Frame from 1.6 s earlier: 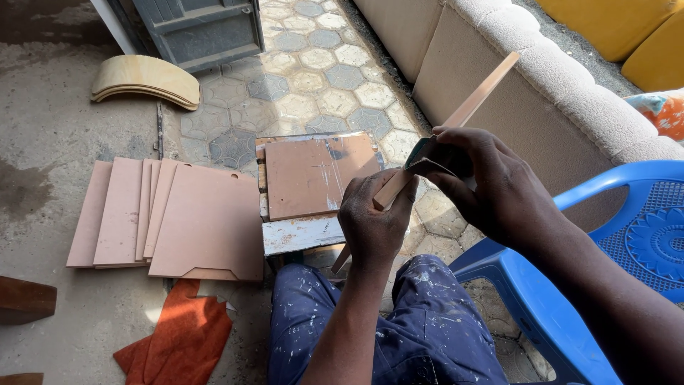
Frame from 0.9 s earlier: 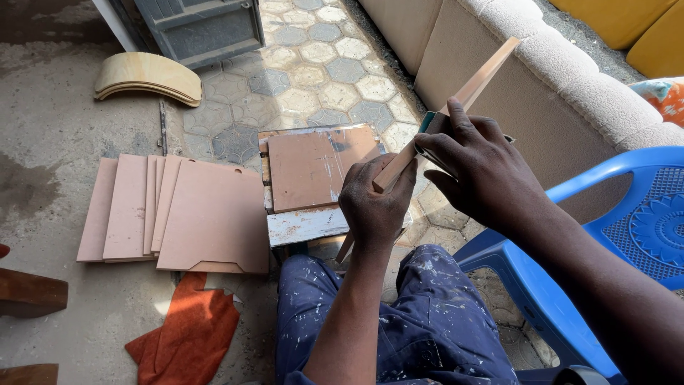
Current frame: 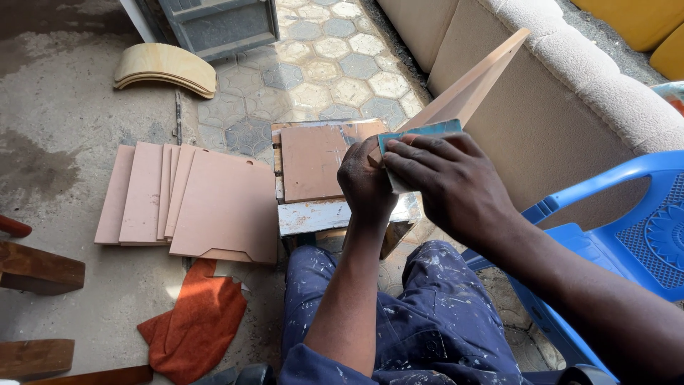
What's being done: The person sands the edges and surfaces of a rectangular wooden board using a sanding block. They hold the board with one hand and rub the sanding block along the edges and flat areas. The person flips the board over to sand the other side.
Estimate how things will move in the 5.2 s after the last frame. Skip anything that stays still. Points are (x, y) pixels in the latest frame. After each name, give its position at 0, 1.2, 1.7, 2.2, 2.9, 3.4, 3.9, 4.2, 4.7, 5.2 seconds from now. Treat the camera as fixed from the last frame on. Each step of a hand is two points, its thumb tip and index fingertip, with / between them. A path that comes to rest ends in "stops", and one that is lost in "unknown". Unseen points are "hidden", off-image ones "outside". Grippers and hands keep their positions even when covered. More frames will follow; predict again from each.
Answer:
folded sandpaper with teal backing: (419, 148) (441, 132) (440, 131) (432, 129) (413, 144) (435, 138) (438, 135) (475, 116) (426, 167) (419, 155)
left hand: (394, 145)/(393, 159) (409, 136)/(394, 139) (414, 138)/(400, 141) (411, 133)/(398, 149) (399, 142)/(393, 159) (412, 143)/(398, 151) (414, 145)/(399, 148) (399, 143)/(405, 145) (369, 138)/(399, 150) (369, 138)/(393, 155)
right hand: (413, 175)/(381, 156) (422, 146)/(400, 140) (425, 155)/(400, 140) (437, 136)/(408, 137) (419, 162)/(386, 156) (431, 153)/(405, 152) (428, 146)/(410, 148) (478, 127)/(468, 99) (400, 191)/(393, 154) (406, 182)/(386, 157)

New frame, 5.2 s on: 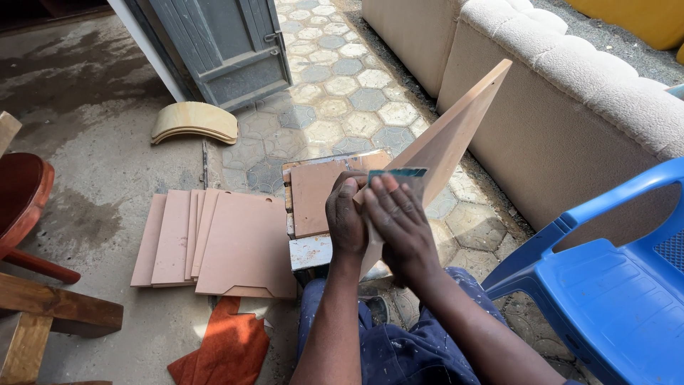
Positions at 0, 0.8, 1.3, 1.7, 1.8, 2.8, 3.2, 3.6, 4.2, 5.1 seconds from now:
pinkish-brown wooden board with two round holes: (419, 169) (408, 173) (415, 160) (413, 163) (413, 163) (409, 182) (419, 171) (425, 171) (424, 175) (424, 179)
folded sandpaper with teal backing: (395, 190) (437, 158) (410, 174) (403, 166) (396, 182) (455, 132) (455, 133) (464, 135) (462, 127) (444, 141)
left hand: (350, 178)/(375, 190) (342, 174)/(366, 182) (342, 177)/(371, 186) (346, 179)/(376, 185) (339, 186)/(371, 190) (371, 161)/(372, 176) (396, 171)/(397, 148) (394, 175)/(391, 158) (389, 174)/(387, 157) (388, 175)/(383, 132)
right hand: (387, 215)/(363, 195) (433, 185)/(409, 148) (386, 211)/(361, 188) (402, 194)/(368, 178) (389, 213)/(348, 204) (452, 150)/(429, 129) (445, 155)/(427, 129) (448, 151)/(426, 144) (449, 141)/(431, 135) (434, 160)/(412, 144)

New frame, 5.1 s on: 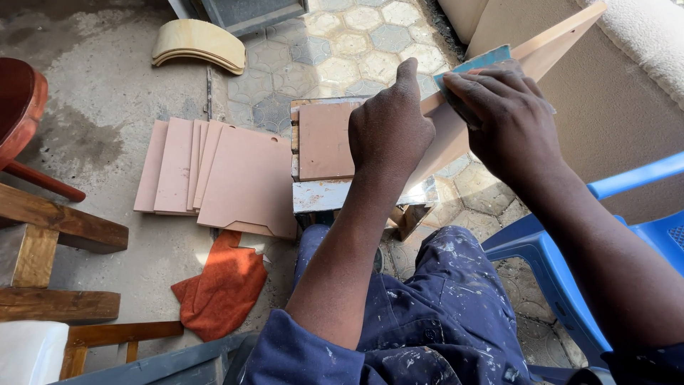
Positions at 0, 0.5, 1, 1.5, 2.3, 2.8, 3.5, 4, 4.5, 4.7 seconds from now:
pinkish-brown wooden board with two round holes: (449, 126) (448, 121) (447, 125) (451, 124) (448, 120) (455, 125) (464, 124) (446, 101) (394, 141) (388, 153)
folded sandpaper with teal backing: (483, 80) (474, 89) (492, 84) (507, 76) (514, 69) (513, 60) (533, 58) (508, 57) (421, 173) (410, 198)
left hand: (409, 117)/(411, 63) (416, 106)/(413, 71) (409, 112)/(414, 100) (403, 116)/(411, 103) (403, 114)/(410, 99) (417, 118)/(419, 104) (463, 76)/(462, 85) (424, 84)/(433, 79) (377, 181)/(383, 171) (368, 208)/(376, 187)
right hand: (466, 103)/(445, 80) (442, 116)/(418, 110) (472, 103)/(444, 90) (481, 89)/(454, 80) (480, 79)/(454, 77) (492, 71)/(469, 68) (492, 79)/(487, 53) (461, 72)/(462, 33) (396, 185)/(390, 162) (390, 209)/(382, 191)

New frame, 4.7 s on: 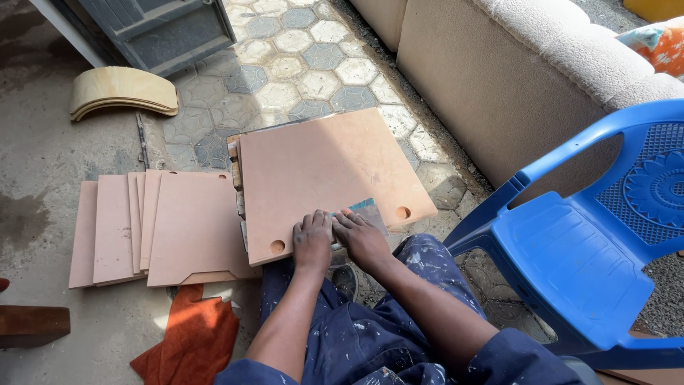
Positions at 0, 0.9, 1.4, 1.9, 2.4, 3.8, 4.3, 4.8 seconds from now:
pinkish-brown wooden board with two round holes: (329, 180) (329, 185) (327, 182) (322, 188) (330, 176) (323, 161) (314, 173) (322, 168)
folded sandpaper with teal backing: (359, 220) (388, 215) (401, 193) (426, 168) (425, 172) (380, 152) (401, 176) (446, 150)
left hand: (322, 238)/(325, 216) (367, 244)/(356, 213) (391, 236)/(375, 208) (395, 198)/(391, 172) (401, 167)/(382, 142) (382, 160)/(363, 156) (369, 183)/(367, 170) (411, 210)/(390, 174)
right hand: (342, 235)/(331, 219) (372, 233)/(369, 206) (389, 196)/(391, 184) (425, 166)/(425, 158) (426, 164)/(419, 162) (391, 145)/(399, 160) (410, 174)/(406, 187) (445, 167)/(439, 167)

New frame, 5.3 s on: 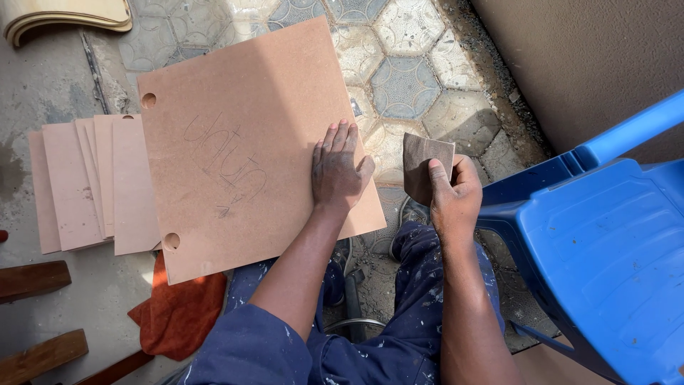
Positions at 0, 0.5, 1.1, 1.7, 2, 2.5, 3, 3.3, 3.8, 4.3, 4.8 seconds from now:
pinkish-brown wooden board with two round holes: (254, 150) (251, 148) (247, 146) (245, 147) (246, 147) (249, 141) (247, 141) (249, 143) (253, 143) (251, 139) (249, 135)
folded sandpaper with teal backing: (427, 167) (380, 190) (376, 184) (372, 188) (375, 186) (380, 201) (379, 202) (377, 205) (387, 197) (378, 187) (377, 184)
left hand: (369, 160)/(353, 128) (351, 144)/(337, 117) (342, 138)/(339, 120) (347, 153)/(347, 124) (356, 153)/(347, 123) stops
right hand: (439, 161)/(437, 168) (375, 178)/(374, 174) (339, 184)/(372, 152) (374, 162)/(391, 161) (370, 149)/(351, 175) (362, 179)/(355, 184) (361, 170)/(354, 187) (358, 182)/(355, 189) (372, 185)/(363, 186) (374, 196)/(361, 184) (374, 189)/(370, 189)

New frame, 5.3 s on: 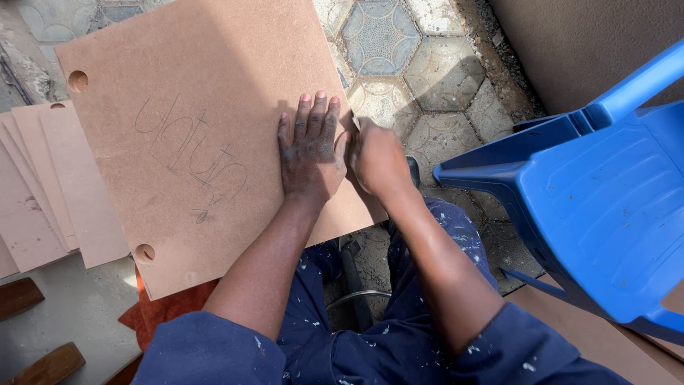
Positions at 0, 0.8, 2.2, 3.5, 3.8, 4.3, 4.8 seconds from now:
pinkish-brown wooden board with two round holes: (219, 128) (226, 131) (251, 135) (260, 134) stops
folded sandpaper with teal backing: (355, 134) (367, 114) (396, 120) (396, 143) (399, 142) (406, 145) (404, 145)
left hand: (349, 136)/(336, 100) (349, 133)/(338, 100) (379, 111)/(384, 72) (372, 125)/(348, 70) (373, 146)/(353, 82) (377, 153)/(364, 98) (362, 99)/(348, 52)
right hand: (352, 136)/(356, 135) (355, 106)/(352, 105) (387, 117)/(379, 114) (392, 131)/(375, 113) (391, 127)/(374, 102) (398, 122)/(388, 109) (396, 117)/(401, 125)

